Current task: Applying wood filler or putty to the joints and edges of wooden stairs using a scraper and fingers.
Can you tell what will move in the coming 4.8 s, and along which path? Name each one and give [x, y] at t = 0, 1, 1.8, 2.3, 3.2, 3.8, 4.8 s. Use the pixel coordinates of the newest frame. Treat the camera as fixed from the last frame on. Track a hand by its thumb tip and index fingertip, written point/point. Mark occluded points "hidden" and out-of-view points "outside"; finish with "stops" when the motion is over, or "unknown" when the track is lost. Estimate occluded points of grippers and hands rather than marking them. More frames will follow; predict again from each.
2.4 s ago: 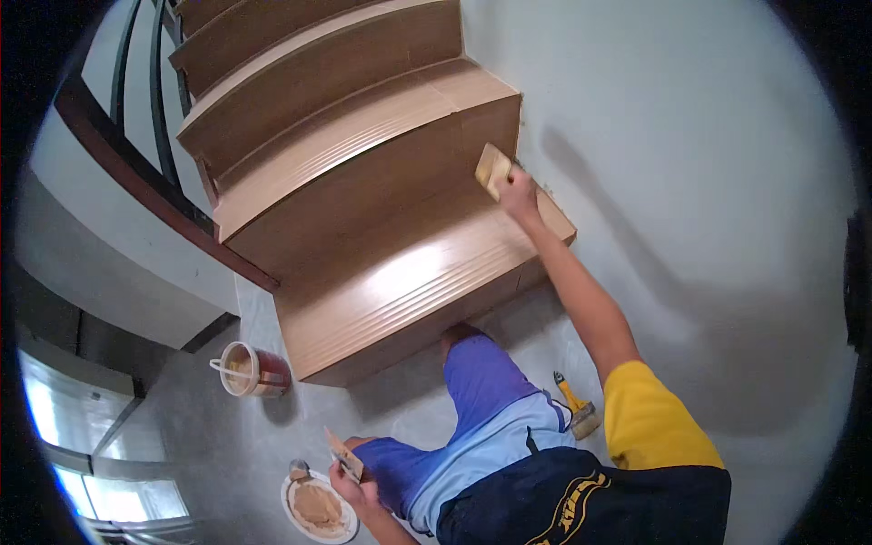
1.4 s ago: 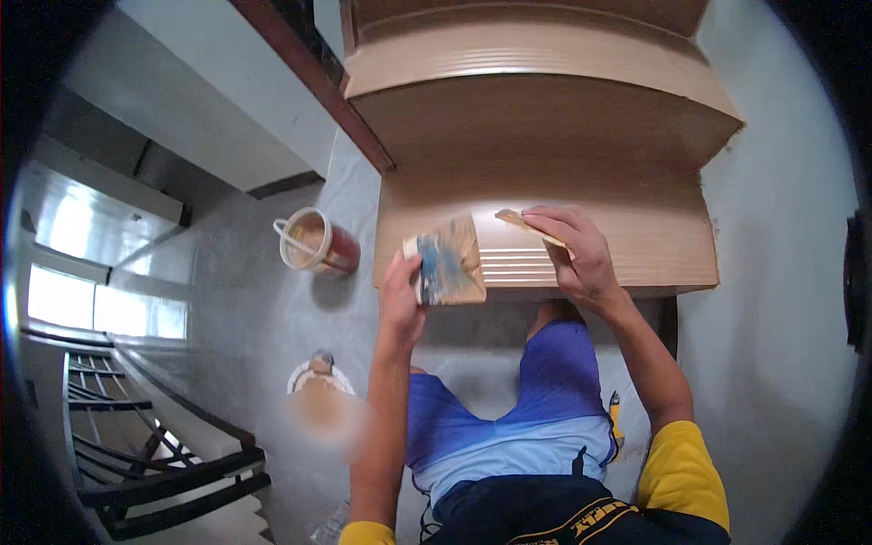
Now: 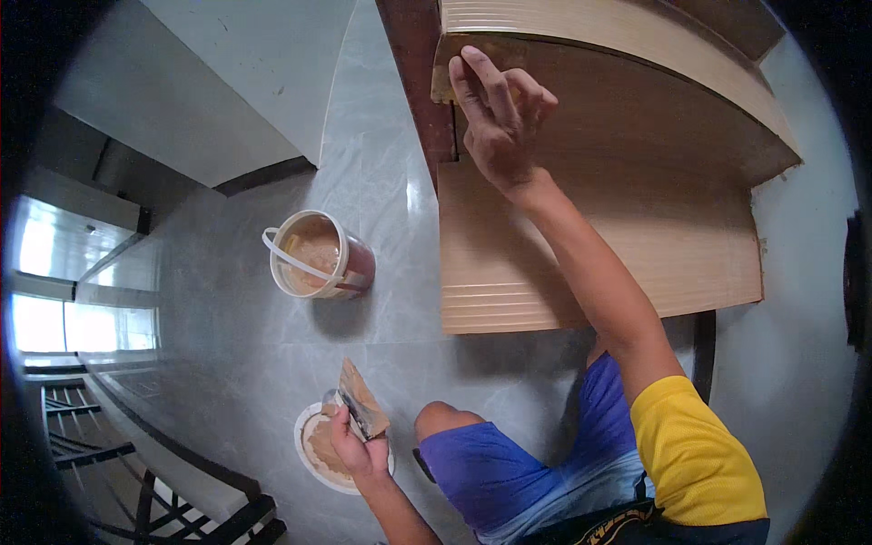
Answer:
yellow plastic putty scraper: [470, 71] [509, 80] [553, 225] [514, 313] [553, 90] [593, 79] [596, 269]
wide metal putty scraper: [361, 402] [364, 411] [410, 336] [476, 328] [384, 385] [385, 387] [506, 307]
left hand: [341, 407]/[349, 392] [343, 420]/[347, 399] [382, 365]/[371, 334] [455, 368]/[456, 348] [366, 405]/[359, 393] [363, 409]/[362, 401] [468, 308]/[475, 290]
right hand: [485, 97]/[457, 66] [513, 108]/[494, 79] [562, 246]/[559, 239] [529, 319]/[508, 299] [551, 109]/[537, 80] [583, 101]/[574, 78] [608, 286]/[604, 261]

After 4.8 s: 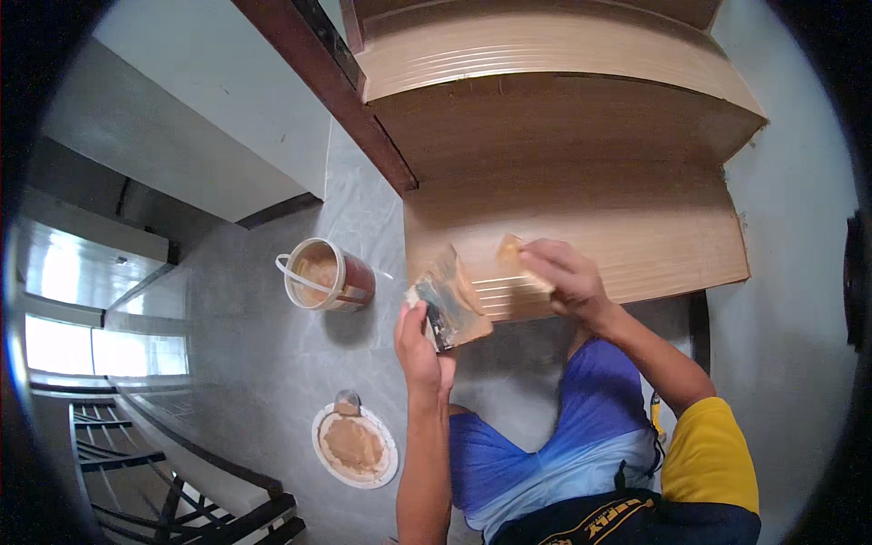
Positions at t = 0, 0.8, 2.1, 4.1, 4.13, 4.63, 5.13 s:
yellow plastic putty scraper: [523, 263] [590, 131] [599, 93] [489, 300] [503, 290] [580, 228] [613, 101]
wide metal putty scraper: [450, 301] [431, 318] [411, 345] [425, 345] [428, 341] [448, 303] [427, 341]
left hand: [416, 303]/[424, 289] [409, 337]/[402, 320] [389, 361]/[388, 354] [403, 351]/[411, 334] [399, 349]/[404, 330] [436, 329]/[431, 312] [407, 358]/[402, 350]
right hand: [539, 277]/[528, 255] [592, 157]/[588, 125] [597, 116]/[587, 95] [517, 317]/[491, 306] [525, 313]/[503, 300] [595, 243]/[582, 217] [613, 121]/[612, 97]

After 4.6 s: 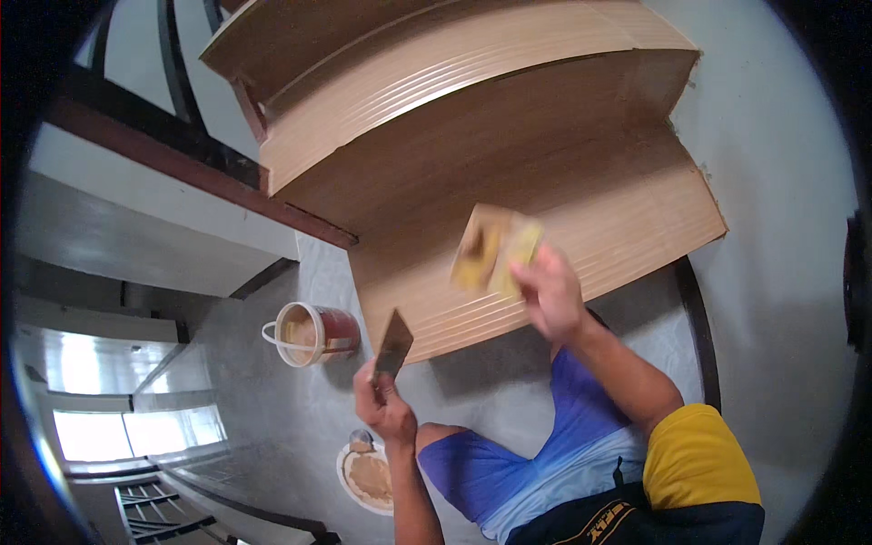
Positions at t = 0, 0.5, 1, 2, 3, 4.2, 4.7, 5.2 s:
yellow plastic putty scraper: [495, 251] [502, 103] [522, 108] [575, 81] [367, 466] [358, 490] [339, 455] [447, 283]
wide metal putty scraper: [391, 349] [391, 381] [393, 381] [394, 388] [424, 509] [390, 491] [348, 474] [355, 427]
left hand: [384, 373]/[378, 359] [373, 400]/[372, 393] [372, 399]/[375, 394] [373, 407]/[375, 401] [426, 515]/[421, 506] [388, 499]/[387, 492] [336, 486]/[331, 475] [345, 427]/[351, 420]
right hand: [511, 262]/[497, 238] [512, 123]/[497, 101] [524, 119]/[516, 104] [569, 97]/[578, 75] [370, 464]/[369, 459] [368, 480]/[354, 485] [358, 451]/[333, 460] [487, 276]/[460, 280]

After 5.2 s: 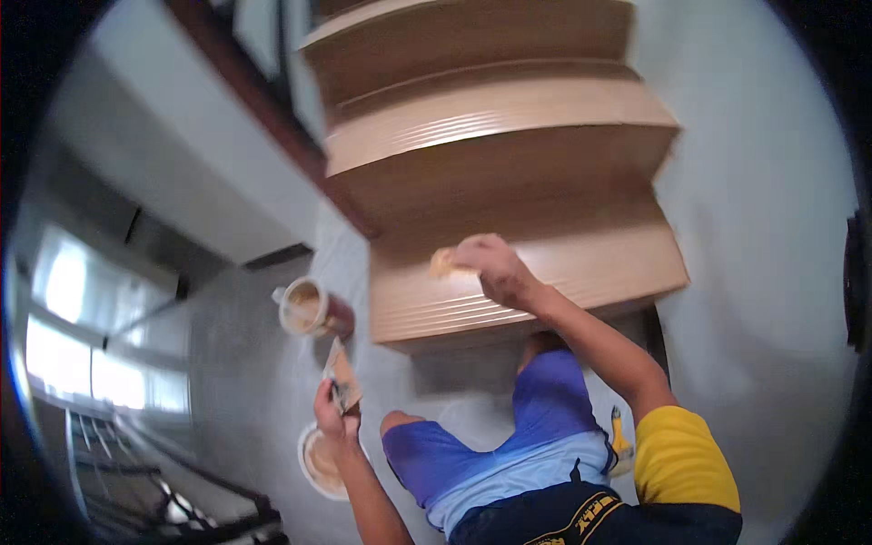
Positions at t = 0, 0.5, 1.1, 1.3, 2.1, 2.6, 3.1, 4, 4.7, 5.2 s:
yellow plastic putty scraper: [451, 262] [581, 157] [576, 149] [571, 152] [603, 142] [622, 159] [596, 137] [355, 185] [365, 183] [378, 175]
wide metal putty scraper: [341, 377] [354, 379] [364, 365] [361, 364] [368, 363] [365, 366] [367, 376] [332, 436] [358, 420] [357, 434]
left hand: [331, 375]/[339, 371] [350, 381]/[355, 374] [358, 369]/[367, 357] [355, 370]/[363, 357] [360, 370]/[369, 356] [361, 369]/[371, 354] [363, 382]/[369, 370] [327, 436]/[329, 431] [342, 423]/[349, 410] [341, 436]/[347, 428]
right hand: [480, 264]/[461, 260] [579, 176]/[578, 153] [572, 163]/[572, 147] [571, 168]/[568, 153] [600, 165]/[598, 151] [628, 172]/[626, 157] [592, 148]/[599, 134] [363, 202]/[361, 181] [384, 190]/[364, 193] [400, 181]/[378, 184]

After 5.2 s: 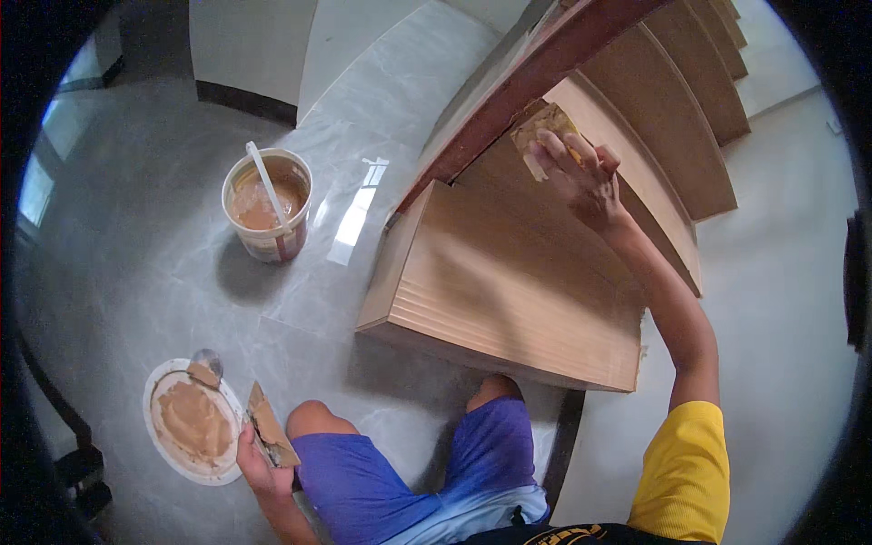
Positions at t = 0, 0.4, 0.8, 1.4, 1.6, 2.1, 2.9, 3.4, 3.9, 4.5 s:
yellow plastic putty scraper: [545, 138] [530, 144] [519, 159] [506, 384] [499, 381] [492, 367] [499, 171] [500, 179] [490, 178] [528, 173]
wide metal putty scraper: [268, 428] [283, 427] [300, 418] [421, 379] [431, 391] [407, 359] [326, 382] [320, 394] [311, 405] [336, 409]
left hand: [243, 426]/[253, 414] [255, 426]/[265, 404] [269, 412]/[281, 391] [384, 380]/[396, 360] [393, 385]/[403, 367] [369, 350]/[376, 338] [290, 381]/[297, 362] [286, 393]/[293, 372] [279, 404]/[285, 381] [301, 411]/[308, 386]
right hand: [557, 165]/[539, 146] [547, 175]/[521, 153] [535, 185]/[511, 168] [512, 381]/[512, 375] [518, 398]/[507, 386] [523, 362]/[497, 359] [510, 188]/[489, 173] [508, 197]/[489, 182] [509, 195]/[490, 182] [533, 198]/[511, 178]

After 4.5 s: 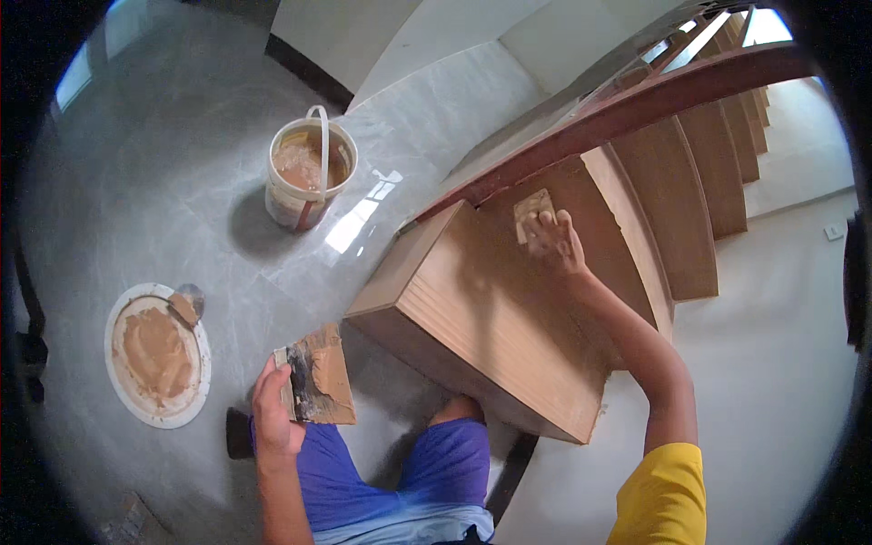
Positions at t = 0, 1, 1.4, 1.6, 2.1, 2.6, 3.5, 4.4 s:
yellow plastic putty scraper: [534, 217] [469, 222] [485, 197] [514, 163] [505, 333] [521, 383] [541, 420] [444, 423]
wide metal putty scraper: [315, 377] [263, 390] [266, 389] [279, 388] [365, 372] [421, 356] [445, 402] [310, 452]
left hand: [279, 370]/[292, 349] [234, 384]/[248, 366] [238, 382]/[252, 367] [248, 381]/[263, 366] [337, 364]/[350, 348] [389, 355]/[394, 337] [438, 392]/[448, 380] [282, 445]/[298, 428]
right hand: [533, 239]/[518, 217] [471, 218]/[475, 213] [498, 196]/[499, 192] [528, 163]/[528, 159] [509, 356]/[506, 336] [514, 406]/[515, 385] [537, 435]/[537, 421] [455, 433]/[446, 411]

